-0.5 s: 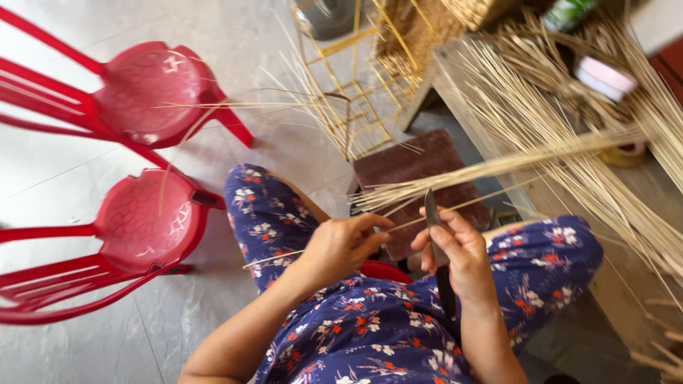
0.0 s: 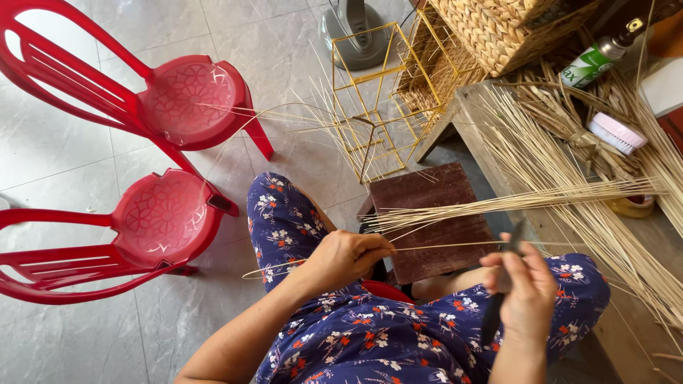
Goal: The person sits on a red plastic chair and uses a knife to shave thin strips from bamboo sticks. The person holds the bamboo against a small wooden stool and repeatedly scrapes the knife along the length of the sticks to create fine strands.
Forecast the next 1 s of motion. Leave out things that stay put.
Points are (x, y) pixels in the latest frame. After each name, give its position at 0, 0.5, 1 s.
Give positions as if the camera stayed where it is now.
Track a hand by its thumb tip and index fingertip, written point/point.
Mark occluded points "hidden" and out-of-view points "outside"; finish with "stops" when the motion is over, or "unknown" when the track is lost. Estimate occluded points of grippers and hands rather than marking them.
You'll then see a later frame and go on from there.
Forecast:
black-handled knife: (504, 277) (554, 316) (466, 293)
single thin bamboo strip: (411, 249) (376, 229) (430, 258)
left hand: (386, 253)/(391, 252) (373, 231)/(378, 228) (415, 260)/(421, 258)
right hand: (511, 257)/(509, 239) (568, 286)/(568, 264) (464, 269)/(456, 249)

